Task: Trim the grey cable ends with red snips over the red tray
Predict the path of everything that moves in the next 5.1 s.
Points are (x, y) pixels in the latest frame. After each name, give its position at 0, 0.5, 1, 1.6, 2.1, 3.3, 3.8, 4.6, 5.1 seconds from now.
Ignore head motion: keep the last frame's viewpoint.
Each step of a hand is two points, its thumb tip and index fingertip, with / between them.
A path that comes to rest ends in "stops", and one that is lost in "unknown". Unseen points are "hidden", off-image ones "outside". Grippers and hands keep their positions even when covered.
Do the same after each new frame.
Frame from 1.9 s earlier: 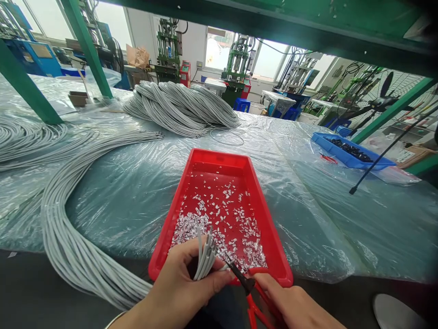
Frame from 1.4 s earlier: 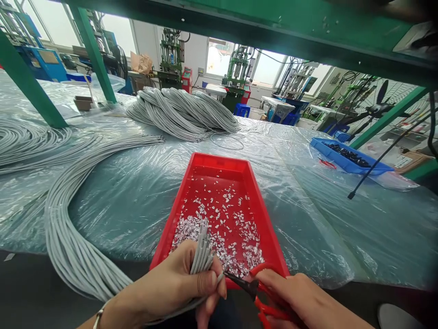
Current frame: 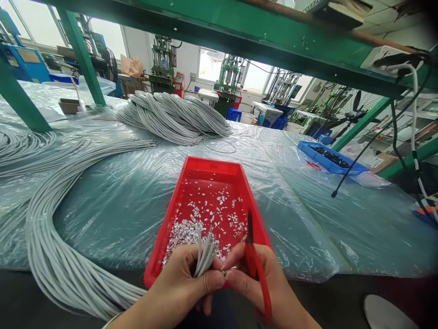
red-handled snips: (251, 256) (246, 243) (237, 241) (241, 240) (253, 250) hidden hidden (238, 277) (265, 249)
long bundle of grey cables: (51, 252) (52, 248) (55, 246) (52, 252) (53, 251) (55, 251) (59, 246) (59, 244) (62, 242)
left hand: (231, 273)/(220, 281) (232, 278)/(219, 272) (226, 268)/(218, 270) (235, 271)/(218, 273) (230, 259)/(218, 263) (227, 262)/(210, 269) (226, 259)/(212, 260) (227, 261)/(212, 265) (216, 260)/(203, 259)
right hand: (226, 280)/(228, 271) (224, 248)/(231, 262) (227, 255)/(224, 271) (228, 245)/(234, 269) (224, 256)/(229, 258) unknown

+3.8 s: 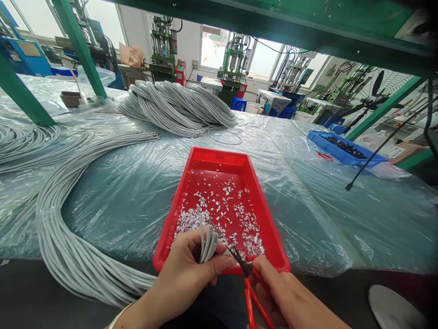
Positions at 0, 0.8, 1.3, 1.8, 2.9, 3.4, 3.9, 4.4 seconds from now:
red-handled snips: hidden (247, 274) (278, 247) (274, 255) (249, 219) (257, 246) (256, 232) (252, 226)
long bundle of grey cables: (59, 243) (58, 242) (59, 240) (54, 240) (48, 237) (46, 241) (47, 242) (45, 245)
left hand: (236, 257)/(221, 257) (237, 259)/(220, 263) (226, 259)/(211, 257) (237, 272)/(233, 286) (225, 243)/(222, 247) (228, 242)/(221, 260) (229, 243)/(223, 257) (222, 235)/(220, 237)

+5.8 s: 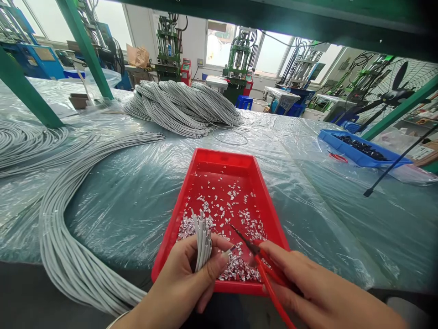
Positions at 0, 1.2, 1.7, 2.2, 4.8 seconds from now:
red-handled snips: (261, 260) hidden hidden (259, 292) (241, 237)
long bundle of grey cables: (63, 245) (40, 264) (44, 262) (31, 272) (28, 236)
left hand: (227, 248)/(227, 250) (228, 266)/(215, 273) (230, 278)/(216, 274) (220, 291)/(218, 313) (228, 241)/(225, 248)

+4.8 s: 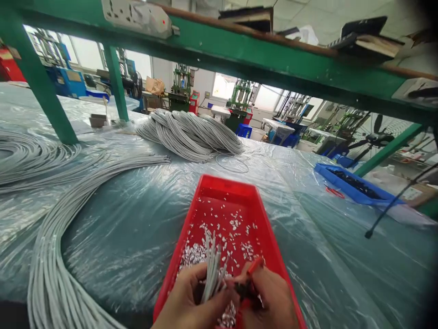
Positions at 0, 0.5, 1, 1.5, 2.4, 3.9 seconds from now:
red-handled snips: (249, 285) (255, 257) (257, 323) (258, 328) outside hidden
long bundle of grey cables: (49, 274) (38, 308) (53, 302) (63, 302) (64, 302) (51, 316)
left hand: (239, 291)/(233, 298) (229, 291)/(225, 294) (239, 295)/(227, 296) (241, 306)/(236, 313) (240, 312)/(235, 316) outside
right hand: (238, 279)/(238, 302) (249, 266)/(243, 246) outside/(250, 316) unknown

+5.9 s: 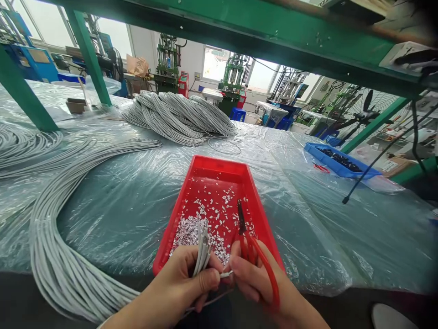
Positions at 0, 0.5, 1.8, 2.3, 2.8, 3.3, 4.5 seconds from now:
red-handled snips: (246, 243) (252, 251) hidden hidden (251, 277) (245, 266) (264, 235)
long bundle of grey cables: (53, 254) (54, 249) (45, 261) (51, 263) (57, 259) (52, 261) (57, 261)
left hand: (227, 269)/(220, 280) (230, 265)/(221, 276) (228, 253)/(218, 255) (229, 260)/(223, 263) (229, 258)/(225, 263) (225, 250)/(222, 248) (223, 299)/(225, 313)
right hand: (227, 255)/(231, 273) (219, 267)/(230, 263) unknown

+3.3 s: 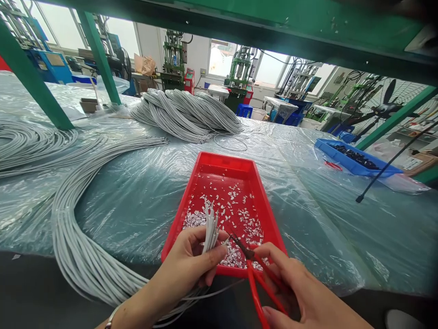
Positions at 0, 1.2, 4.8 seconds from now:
red-handled snips: (252, 260) (272, 231) hidden
left hand: (231, 244)/(228, 241) (230, 290)/(232, 303) unknown
right hand: (264, 308)/(250, 255) (266, 243)/(265, 232) unknown

